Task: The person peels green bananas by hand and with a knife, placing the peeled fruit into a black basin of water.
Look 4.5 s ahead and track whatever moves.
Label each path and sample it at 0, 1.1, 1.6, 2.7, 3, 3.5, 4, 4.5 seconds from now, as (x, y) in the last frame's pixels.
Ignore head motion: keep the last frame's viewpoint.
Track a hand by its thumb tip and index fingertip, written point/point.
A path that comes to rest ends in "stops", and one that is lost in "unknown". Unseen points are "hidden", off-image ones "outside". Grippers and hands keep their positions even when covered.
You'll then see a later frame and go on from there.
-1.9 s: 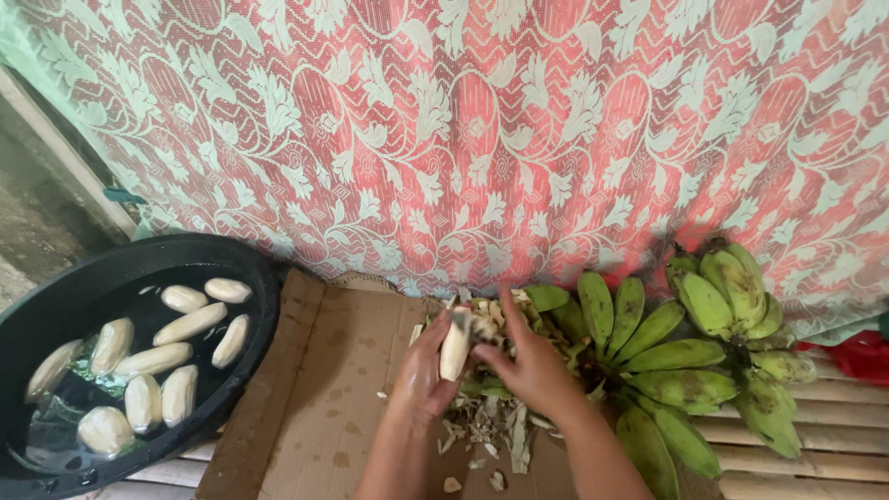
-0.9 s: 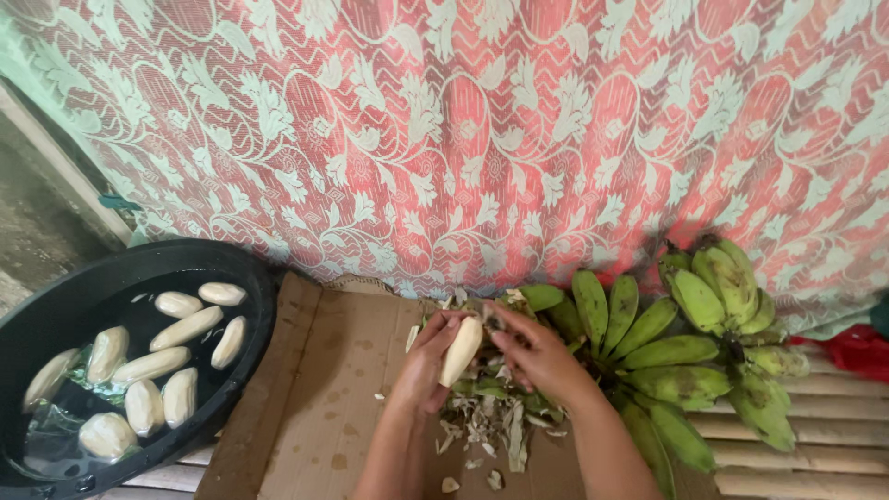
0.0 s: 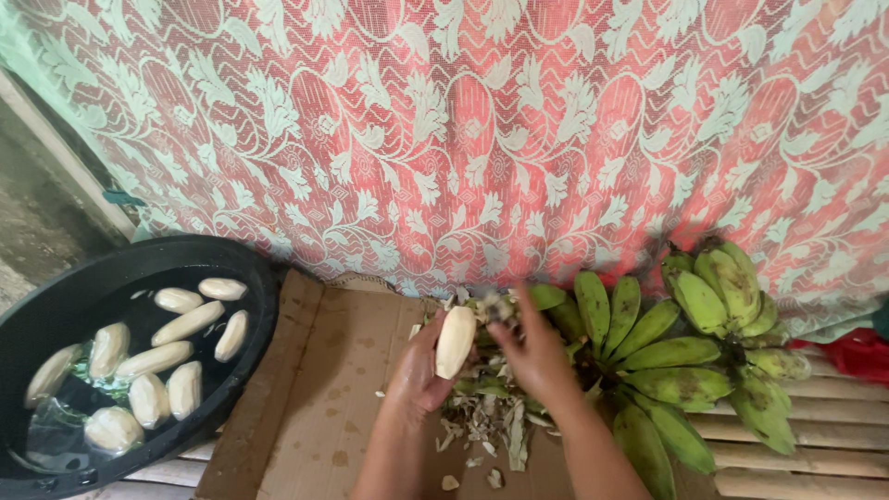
green banana: (546, 296) hidden (566, 278) (569, 279) (550, 286) (490, 299) (473, 323) (471, 330)
knife with yellow handle: (506, 319) (586, 305) (586, 307) (588, 293) (570, 302) (527, 303) (509, 334) (509, 337)
pile of banana peels: (486, 378) (486, 378) (486, 378) (452, 340) (446, 336) (443, 356) stops
left hand: (435, 311)/(460, 314) (541, 303)/(539, 276) (572, 295)/(564, 263) (477, 438)/(486, 401) (463, 408)/(491, 384) (497, 316)/(486, 291) (482, 339)/(474, 305) (478, 344)/(465, 310)
right hand: (484, 342)/(509, 287) (561, 308)/(586, 285) (547, 313)/(579, 271) (544, 295)/(578, 265) (533, 304)/(557, 284) (519, 325)/(525, 293) (497, 348)/(507, 298) (494, 341)/(498, 310)

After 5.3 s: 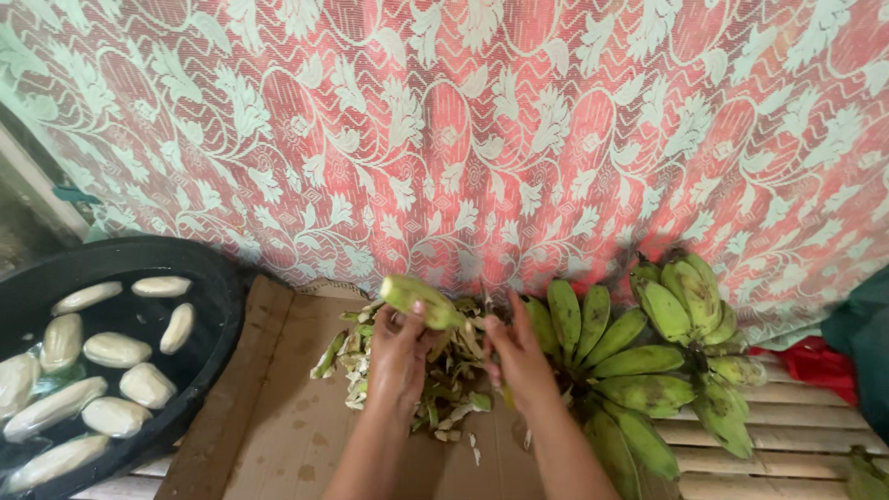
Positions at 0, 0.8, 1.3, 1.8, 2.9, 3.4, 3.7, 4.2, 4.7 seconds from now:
green banana: (421, 303) (432, 310) (436, 303) (411, 302) (420, 313) (432, 315) (427, 312) (440, 312) (445, 314)
knife with yellow handle: (495, 346) (477, 348) (489, 344) (523, 357) (460, 355) (479, 362) (473, 363) (485, 358) (482, 361)
left hand: (424, 306)/(414, 294) (445, 315)/(424, 315) (418, 303)/(430, 290) (391, 299)/(411, 284) (401, 308)/(435, 306) (417, 308)/(435, 298) (412, 304)/(436, 296) (428, 308)/(427, 287) (435, 313)/(425, 297)
right hand: (487, 323)/(504, 297) (476, 324)/(474, 323) (494, 320)/(488, 333) (520, 311)/(520, 321) (450, 345)/(449, 318) (470, 340)/(461, 319) (458, 349)/(453, 316) (477, 328)/(467, 318) (468, 335)/(463, 309)

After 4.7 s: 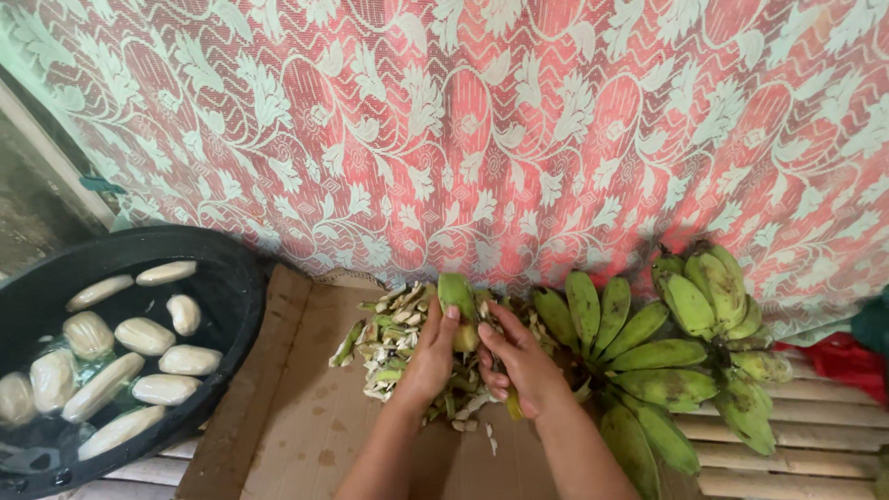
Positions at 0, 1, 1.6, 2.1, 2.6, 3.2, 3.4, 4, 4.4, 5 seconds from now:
green banana: (458, 310) (471, 309) (421, 306) (428, 298) (426, 300) (432, 303) (435, 304) (437, 306) (442, 307) (432, 309)
knife with yellow handle: (496, 357) (510, 355) (534, 343) (463, 347) (473, 341) (472, 351) (481, 353) (482, 359) (494, 364) (467, 356)
left hand: (448, 309)/(438, 293) (469, 325)/(454, 289) (401, 301)/(432, 284) (401, 299)/(427, 280) (406, 299)/(427, 280) (412, 300)/(429, 280) (423, 304)/(429, 284) (445, 312)/(432, 288) (448, 320)/(434, 289) (417, 305)/(424, 293)
right hand: (481, 331)/(476, 305) (505, 320)/(488, 302) (529, 314)/(507, 313) (448, 357)/(458, 300) (461, 341)/(462, 300) (460, 352)/(462, 306) (463, 344)/(461, 307) (469, 340)/(467, 311) (482, 333)/(472, 317) (460, 359)/(463, 315)

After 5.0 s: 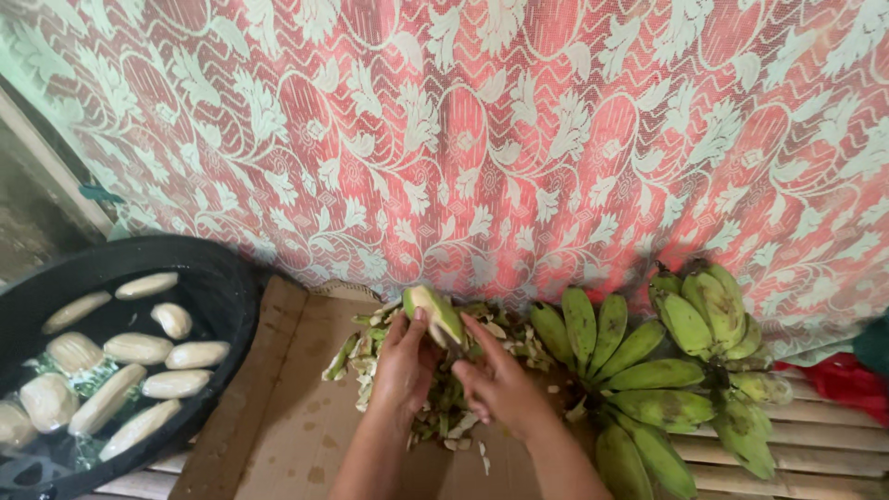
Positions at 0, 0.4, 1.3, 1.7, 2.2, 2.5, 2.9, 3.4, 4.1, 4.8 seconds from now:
green banana: (433, 315) (437, 311) (444, 318) (451, 321) (456, 325) (454, 327) (458, 327) (411, 306) (439, 312) (442, 316)
knife with yellow handle: (467, 364) (467, 358) (484, 365) (495, 368) (499, 374) (497, 372) (499, 373) (530, 351) (469, 360) (491, 376)
left hand: (419, 311)/(426, 298) (415, 301)/(428, 296) (436, 312)/(435, 300) (438, 314)/(440, 296) (451, 325)/(440, 298) (441, 326)/(440, 299) (452, 333)/(441, 302) (407, 313)/(410, 284) (421, 310)/(432, 289) (422, 310)/(438, 293)
right hand: (460, 366)/(464, 322) (452, 365)/(466, 309) (470, 355)/(469, 323) (491, 338)/(478, 326) (487, 342)/(475, 325) (494, 344)/(480, 331) (485, 348)/(476, 324) (528, 317)/(508, 312) (457, 371)/(465, 314) (476, 351)/(467, 319)

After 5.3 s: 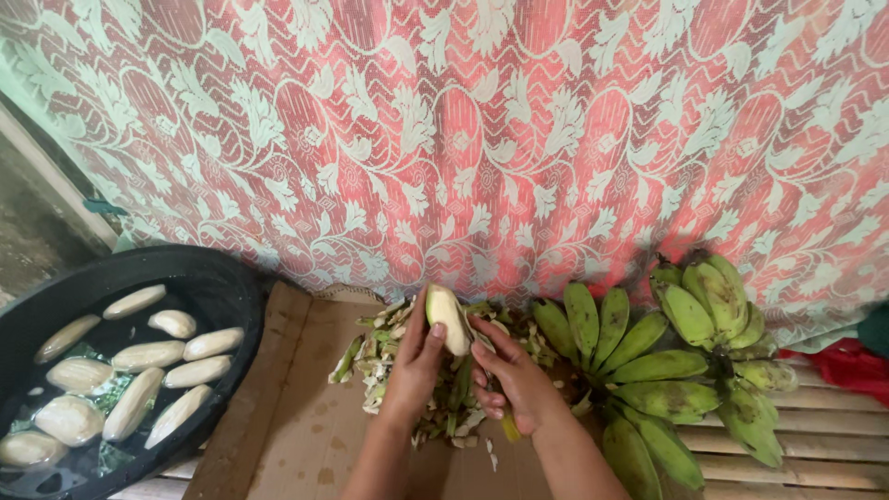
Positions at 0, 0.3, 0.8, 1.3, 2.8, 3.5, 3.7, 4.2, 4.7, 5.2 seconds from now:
green banana: (447, 319) (446, 319) (453, 326) (421, 311) (437, 313) (447, 318) (452, 326) (447, 318) (430, 308) (439, 313)
knife with yellow handle: (492, 375) (503, 373) (492, 372) (516, 365) (478, 367) (501, 369) (494, 365) (527, 347) (467, 357) (490, 364)
left hand: (437, 324)/(430, 289) (432, 321)/(434, 286) (464, 336)/(446, 296) (411, 316)/(413, 283) (442, 322)/(427, 291) (450, 328)/(438, 288) (460, 333)/(451, 299) (450, 329)/(440, 295) (420, 312)/(421, 284) (427, 314)/(433, 288)
right hand: (477, 347)/(470, 319) (485, 344)/(467, 323) (481, 344)/(478, 321) (502, 333)/(508, 306) (465, 350)/(466, 317) (483, 351)/(473, 324) (477, 347)/(476, 315) (518, 321)/(508, 306) (455, 360)/(465, 311) (478, 347)/(469, 320)

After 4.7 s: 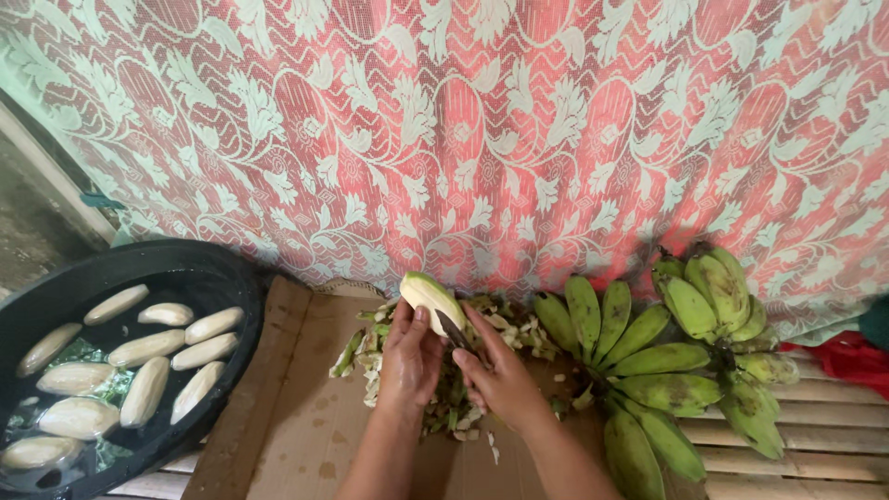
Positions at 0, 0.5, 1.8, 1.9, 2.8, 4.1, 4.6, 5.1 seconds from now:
green banana: (432, 304) (441, 309) (458, 327) (454, 327) (426, 316) (458, 321) (441, 308) (444, 315)
knife with yellow handle: (468, 354) (491, 361) (510, 366) (510, 366) (536, 351) (507, 368) (475, 355) (498, 365)
left hand: (422, 308)/(422, 280) (429, 311)/(434, 285) (453, 326)/(450, 293) (448, 325)/(449, 298) (423, 322)/(435, 289) (460, 331)/(459, 301) (443, 317)/(439, 289) (443, 319)/(444, 292)
right hand: (456, 356)/(467, 307) (479, 344)/(471, 317) (495, 335)/(483, 313) (492, 339)/(479, 315) (530, 317)/(504, 308) (497, 334)/(480, 321) (463, 354)/(467, 309) (482, 344)/(474, 316)

